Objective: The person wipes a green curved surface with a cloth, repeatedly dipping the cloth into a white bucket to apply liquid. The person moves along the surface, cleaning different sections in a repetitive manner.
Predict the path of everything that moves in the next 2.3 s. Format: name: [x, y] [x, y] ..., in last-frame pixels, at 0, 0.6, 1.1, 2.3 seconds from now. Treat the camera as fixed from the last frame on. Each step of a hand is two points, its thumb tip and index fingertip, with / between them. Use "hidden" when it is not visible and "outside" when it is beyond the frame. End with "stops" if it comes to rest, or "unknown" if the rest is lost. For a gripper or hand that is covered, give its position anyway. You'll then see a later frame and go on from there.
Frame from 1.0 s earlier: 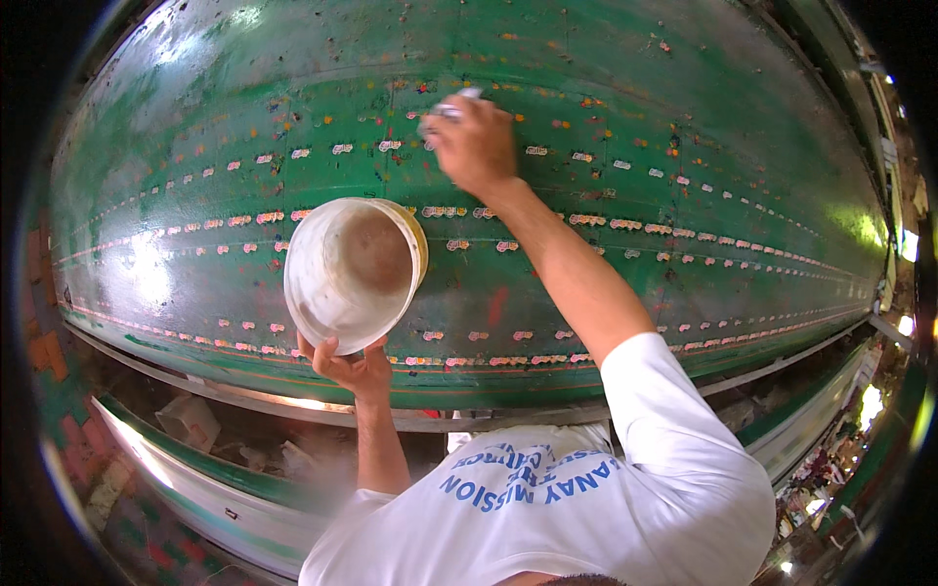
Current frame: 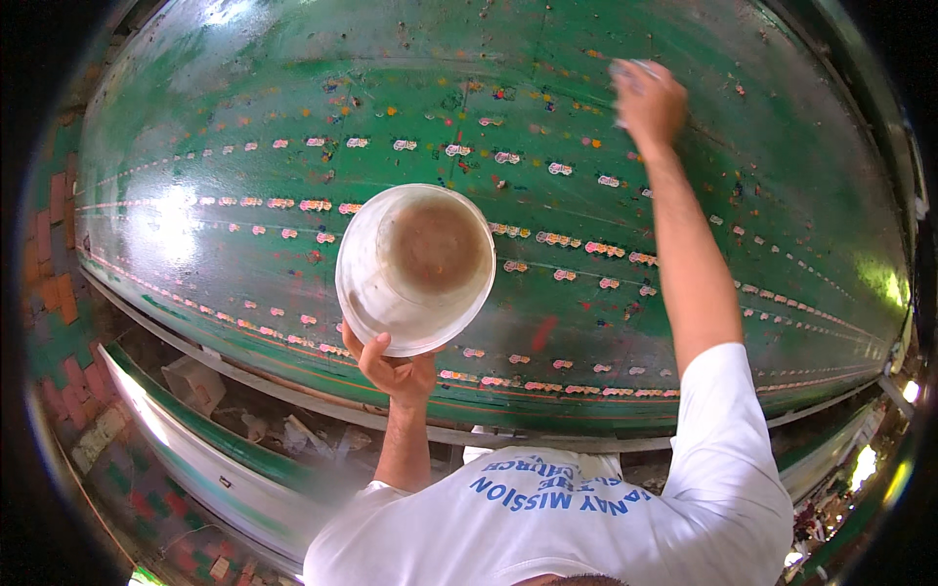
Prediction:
white plastic bucket: [416, 268] [410, 253] [448, 302] [711, 382]
crumpled whitish cloth: [630, 84] [655, 136] [708, 364] [787, 351]
left hand: [433, 334]/[379, 334] [417, 321]/[371, 318] [440, 361]/[409, 364] [685, 419]/[689, 431]
right hand: [620, 80]/[622, 71] [646, 138]/[648, 126] [710, 356]/[717, 352] [780, 349]/[792, 346]

